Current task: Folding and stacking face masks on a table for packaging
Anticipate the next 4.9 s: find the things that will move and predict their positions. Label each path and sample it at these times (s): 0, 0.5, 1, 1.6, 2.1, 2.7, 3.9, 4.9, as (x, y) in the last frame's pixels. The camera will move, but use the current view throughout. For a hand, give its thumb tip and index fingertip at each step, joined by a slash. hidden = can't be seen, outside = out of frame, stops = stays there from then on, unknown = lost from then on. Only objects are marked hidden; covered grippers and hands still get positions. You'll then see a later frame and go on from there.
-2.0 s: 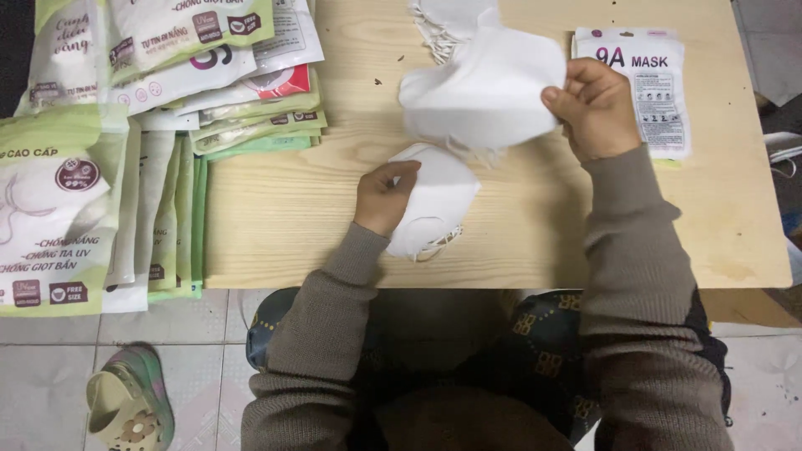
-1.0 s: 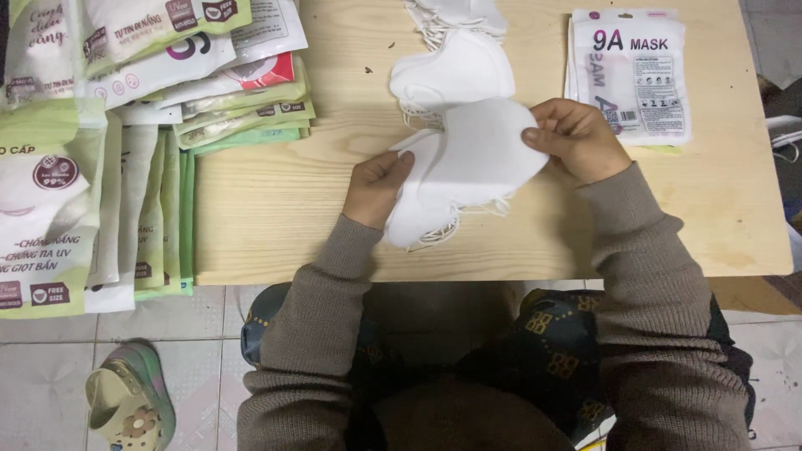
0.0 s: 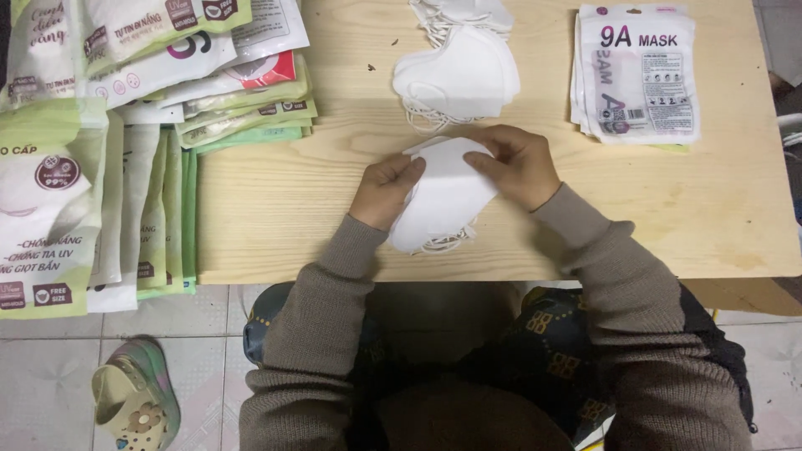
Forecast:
stack of white masks: (439, 198) (428, 204) (437, 199) (435, 197) (427, 216) (437, 199) (441, 195) (434, 200)
white face mask: (444, 190) (461, 185) (440, 193) (439, 191) hidden hidden hidden hidden
white face mask: (459, 75) (459, 75) (459, 75) (454, 76) (459, 160) (442, 186) (444, 188) hidden
white face mask: hidden hidden hidden hidden (460, 71) (460, 71) (460, 76) (448, 175)
left hand: (425, 156)/(431, 164) (412, 153)/(422, 165) (419, 166)/(424, 166) (414, 163)/(424, 154) (404, 152)/(412, 147) (409, 154)/(416, 150) (413, 161)/(422, 151) (401, 152)/(407, 145)
right hand: (458, 157)/(458, 132) (491, 139)/(484, 133) (491, 103)/(487, 106) (484, 101)/(493, 92) (493, 144)/(485, 106) (468, 159)/(459, 144) (488, 108)/(505, 78) (485, 150)/(472, 138)

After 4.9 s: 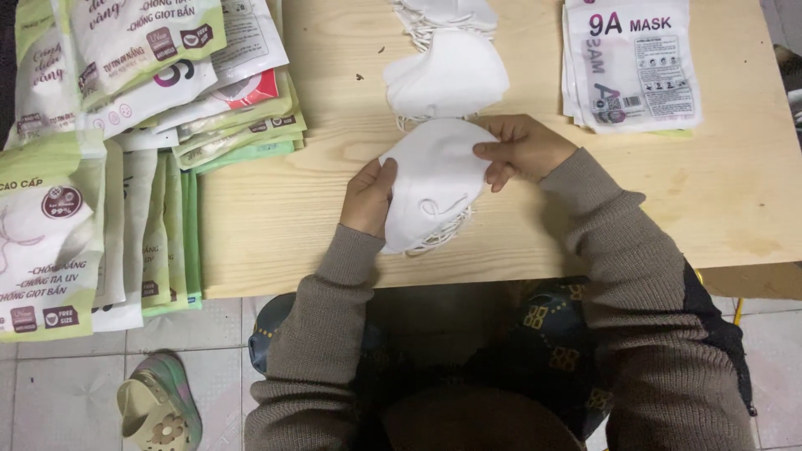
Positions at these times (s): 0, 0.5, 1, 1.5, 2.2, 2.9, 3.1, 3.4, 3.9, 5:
white face mask: (436, 178) (431, 188) (437, 189) (426, 204) hidden hidden hidden hidden hidden hidden
white face mask: (447, 75) (447, 75) (446, 73) (455, 138) (437, 189) (436, 194) (435, 195) (435, 196) hidden hidden
white face mask: hidden hidden hidden (438, 71) (438, 71) (437, 75) (441, 76) (450, 90) (439, 181) (432, 197)
left hand: (391, 159)/(399, 151) (398, 160)/(405, 155) (406, 166)/(416, 164) (399, 164)/(410, 156) (407, 165)/(418, 160) (411, 167)/(420, 174) (410, 168)/(420, 173) (408, 168)/(418, 173) (395, 160)/(407, 157) (396, 159)/(411, 164)
right hand: (473, 150)/(461, 139) (473, 131)/(470, 125) (491, 76)/(507, 76) (494, 111)/(501, 108) (494, 90)/(498, 101) (477, 74)/(487, 55) (479, 64)/(492, 59) (500, 80)/(505, 71) (460, 156)/(465, 151) (448, 165)/(454, 168)

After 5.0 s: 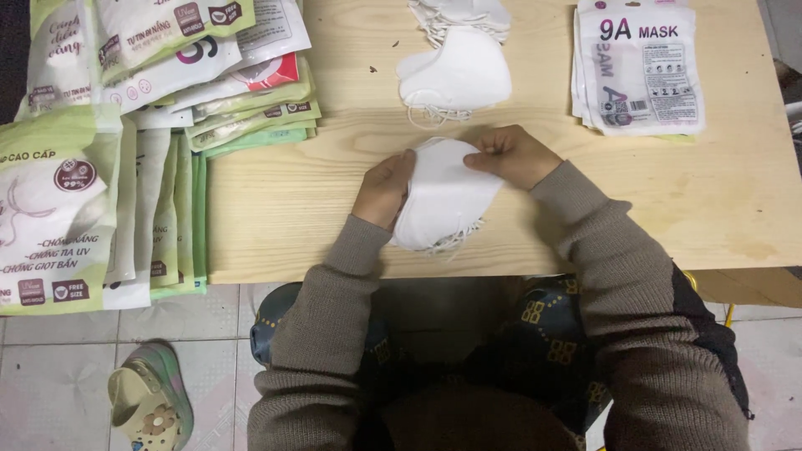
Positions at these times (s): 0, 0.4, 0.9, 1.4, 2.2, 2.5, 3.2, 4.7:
white face mask: (457, 70) (457, 70) (459, 67) (478, 82) (461, 163) (449, 189) (449, 192) hidden
white face mask: hidden hidden hidden hidden (480, 90) (480, 90) (472, 100) (453, 166)
left hand: (410, 152)/(423, 159) (422, 169)/(430, 163) (423, 181)/(420, 142) (425, 177)/(431, 164) (399, 144)/(422, 162) (417, 157)/(423, 163) (415, 158)/(417, 139) (399, 149)/(419, 148)
right hand: (462, 160)/(468, 163) (489, 88)/(509, 66) (494, 68)/(506, 58) (524, 79)/(533, 68) (488, 132)/(485, 134) (477, 146)/(473, 147) (518, 98)/(525, 95) (486, 135)/(479, 114)

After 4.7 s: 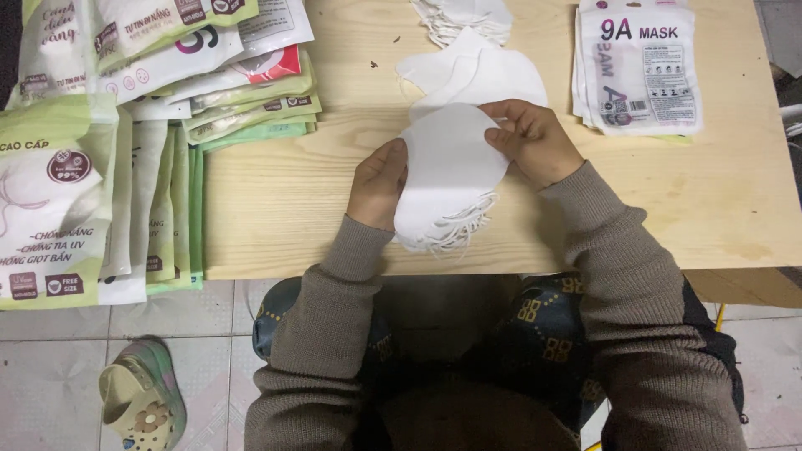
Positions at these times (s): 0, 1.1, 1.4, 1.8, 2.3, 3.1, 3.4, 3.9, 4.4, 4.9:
white face mask: (452, 163) (456, 174) (452, 179) (455, 191) (451, 195) hidden hidden hidden hidden hidden
white face mask: (495, 79) (495, 79) (495, 79) (495, 79) (505, 81) (450, 190) (452, 193) (451, 204) hidden hidden
white face mask: hidden hidden hidden hidden (452, 97) (452, 97) (476, 95) (507, 104) (468, 193) (456, 185)
white face mask: (436, 65) (436, 65) (436, 65) (436, 65) (436, 65) (436, 65) (436, 65) (436, 65) (436, 65) (459, 76)
left hand: (398, 146)/(418, 145) (410, 147)/(430, 150) (416, 154)/(432, 149) (426, 162)/(439, 156) (421, 163)/(434, 159) (420, 164)/(431, 168) (422, 174)/(425, 148) (427, 171)/(428, 168) (420, 163)/(422, 155) (407, 155)/(419, 145)
right hand: (485, 133)/(478, 112) (487, 130)/(484, 131) (506, 103)/(499, 105) (501, 109)/(551, 55) (546, 61)/(553, 58) (494, 100)/(505, 99) (482, 114)/(513, 76) (511, 93)/(519, 95) (479, 137)/(480, 131) (479, 80)/(516, 43)

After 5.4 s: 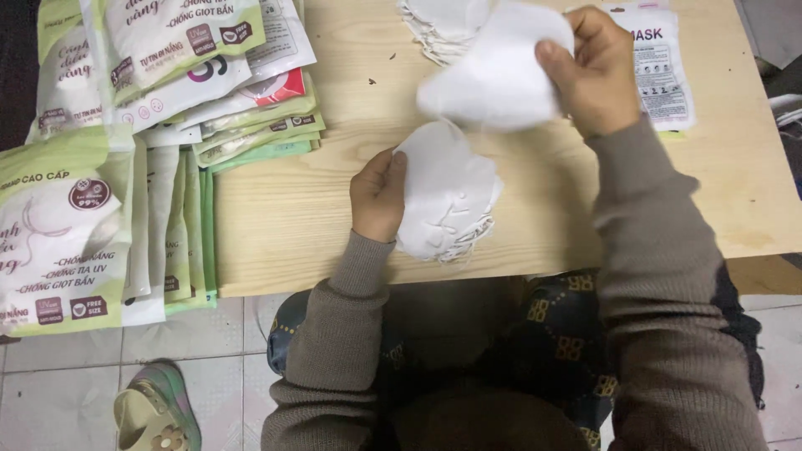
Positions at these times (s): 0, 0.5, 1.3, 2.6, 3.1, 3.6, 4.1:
stack of white masks: (445, 198) (446, 214) (443, 200) (487, 113) stops
white face mask: (499, 73) (456, 179) (366, 134) (421, 176) hidden hidden hidden
white face mask: hidden hidden hidden (455, 195) (434, 183) (410, 169) (390, 163)
left hand: (400, 157)/(414, 151) (405, 160)/(421, 156) (308, 143)/(313, 128) (398, 161)/(409, 145) (408, 167)/(414, 150) (377, 156)/(382, 141) (361, 155)/(367, 137)
right hand: (540, 41)/(554, 38) (465, 151)/(464, 144) (436, 208)/(445, 139) (468, 154)/(468, 145) (466, 130)/(466, 125) (475, 133)/(504, 83) (505, 97)/(503, 94)

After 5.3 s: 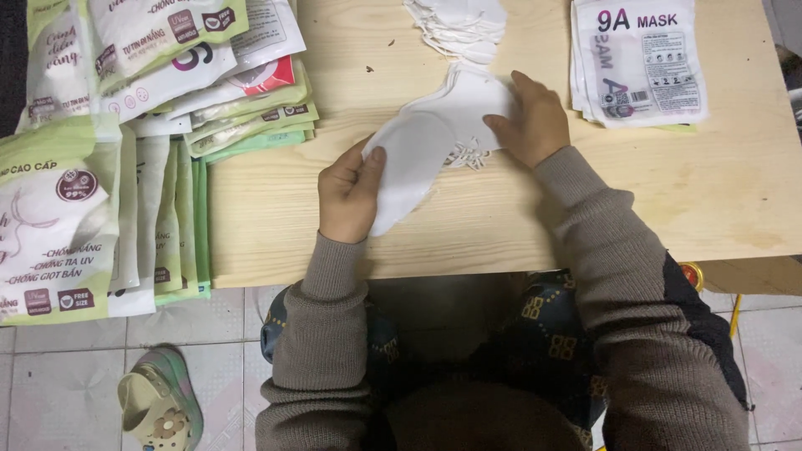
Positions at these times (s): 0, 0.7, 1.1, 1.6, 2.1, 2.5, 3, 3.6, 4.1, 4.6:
white face mask: (471, 104) (471, 105) (483, 95) (442, 170) (431, 186) (434, 185) (461, 160) (442, 191) (429, 178) (426, 181)
left hand: (378, 151)/(385, 134) (380, 155)/(386, 137) (368, 153)/(369, 133) (372, 151)/(378, 135) (385, 153)/(397, 141) (401, 157)/(406, 145) (379, 150)/(388, 138) (419, 166)/(416, 143) (397, 159)/(402, 141) (394, 158)/(399, 141)
right hand: (486, 119)/(516, 73) (484, 125)/(507, 99) (511, 90)/(531, 79) (480, 158)/(479, 152) (457, 173)/(451, 168) (448, 170)/(441, 165) (495, 133)/(495, 117) (449, 155)/(449, 151) (469, 120)/(492, 89) (473, 116)/(486, 100)

